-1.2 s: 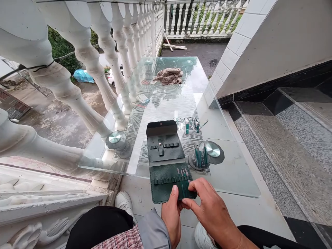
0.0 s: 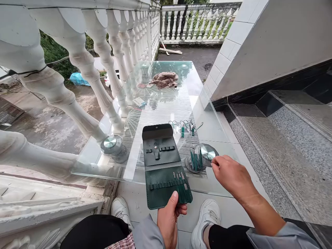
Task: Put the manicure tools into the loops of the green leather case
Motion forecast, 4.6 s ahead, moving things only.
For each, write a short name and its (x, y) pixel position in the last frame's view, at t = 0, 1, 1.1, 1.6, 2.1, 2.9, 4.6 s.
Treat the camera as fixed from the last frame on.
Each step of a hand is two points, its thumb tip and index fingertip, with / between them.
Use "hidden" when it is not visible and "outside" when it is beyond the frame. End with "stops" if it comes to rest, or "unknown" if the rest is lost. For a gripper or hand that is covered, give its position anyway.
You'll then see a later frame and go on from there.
slim green manicure pick: (206, 158) (194, 174) (192, 179) (201, 178) (184, 197) (179, 195) (176, 187)
right hand: (215, 163)/(214, 167) (200, 171)/(200, 172) (195, 176)/(194, 179) (214, 184)/(206, 184) (194, 205)/(188, 204) (191, 203)/(185, 202) (185, 203)/(183, 201)

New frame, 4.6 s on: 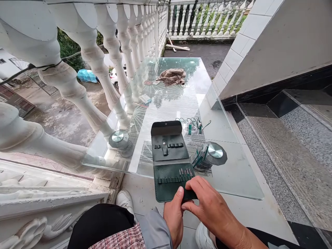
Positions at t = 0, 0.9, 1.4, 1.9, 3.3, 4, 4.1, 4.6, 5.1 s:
green manicure tool with flat tip: hidden (205, 167) (207, 168) (197, 184) (185, 191) (182, 183) (181, 183) (184, 182) (184, 181)
right hand: (191, 198)/(190, 195) (206, 168)/(207, 171) (218, 169)/(218, 176) (203, 186)/(202, 189) (189, 200)/(187, 197) (197, 187)/(194, 188) (197, 188)/(193, 190) (195, 191)/(188, 196) (212, 150)/(213, 152)

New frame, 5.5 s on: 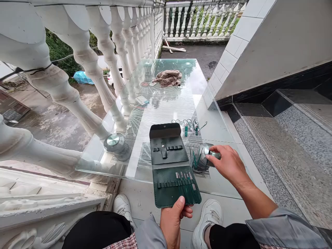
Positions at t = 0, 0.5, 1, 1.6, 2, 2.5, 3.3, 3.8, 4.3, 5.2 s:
green flat-handled manicure tool: (209, 157) (236, 157) (219, 155) (176, 171) (176, 172) (174, 178) (175, 182) stops
left hand: (182, 195)/(183, 197) (181, 194)/(182, 195) (181, 194)/(180, 194) (179, 194)/(181, 196) (180, 194)/(181, 196) (181, 196)/(182, 201) (188, 202)/(183, 202) (180, 192)/(179, 195) unknown
right hand: (209, 155)/(210, 152) (233, 154)/(239, 147) (223, 148)/(226, 142) (173, 161)/(172, 158) (174, 160)/(171, 161) (179, 165)/(170, 165) (179, 167)/(173, 174) (209, 147)/(206, 142) (203, 152)/(206, 154) unknown

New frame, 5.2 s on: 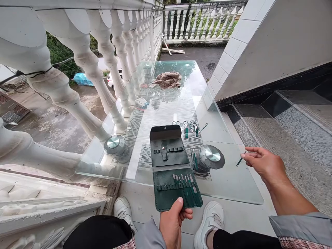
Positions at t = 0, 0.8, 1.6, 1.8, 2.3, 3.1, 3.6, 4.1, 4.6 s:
green manicure tool with steel tip: hidden (175, 171) (171, 178) (172, 180) (172, 184) stops

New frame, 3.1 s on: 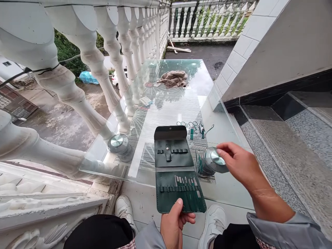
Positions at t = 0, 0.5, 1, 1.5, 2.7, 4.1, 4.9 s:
thin green manicure tool with small head: hidden (204, 161) (210, 158) (207, 160) (211, 158) (172, 176) (169, 173)
left hand: (181, 197)/(185, 202) (182, 196)/(184, 199) (183, 197)/(184, 199) (183, 197)/(186, 202) (176, 196)/(168, 193) (177, 201)/(184, 207) (177, 201)/(181, 204)
right hand: (218, 150)/(216, 150) (210, 154)/(210, 157) (218, 157)/(217, 162) (215, 156)/(212, 156) (221, 160)/(214, 159) (173, 167)/(170, 165) (168, 163)/(166, 161)

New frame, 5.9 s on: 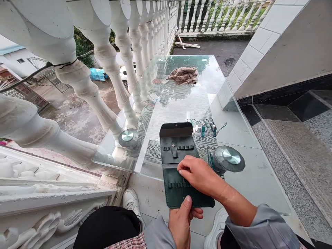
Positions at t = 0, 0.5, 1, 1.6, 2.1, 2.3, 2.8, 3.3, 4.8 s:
right hand: (184, 167)/(180, 173) (188, 166)/(181, 169) (189, 166)/(180, 169) (189, 167)/(181, 172) (214, 149)/(207, 145) (231, 151)/(226, 148) (216, 156)/(220, 161) (226, 157)/(226, 163) (218, 155)/(215, 145)

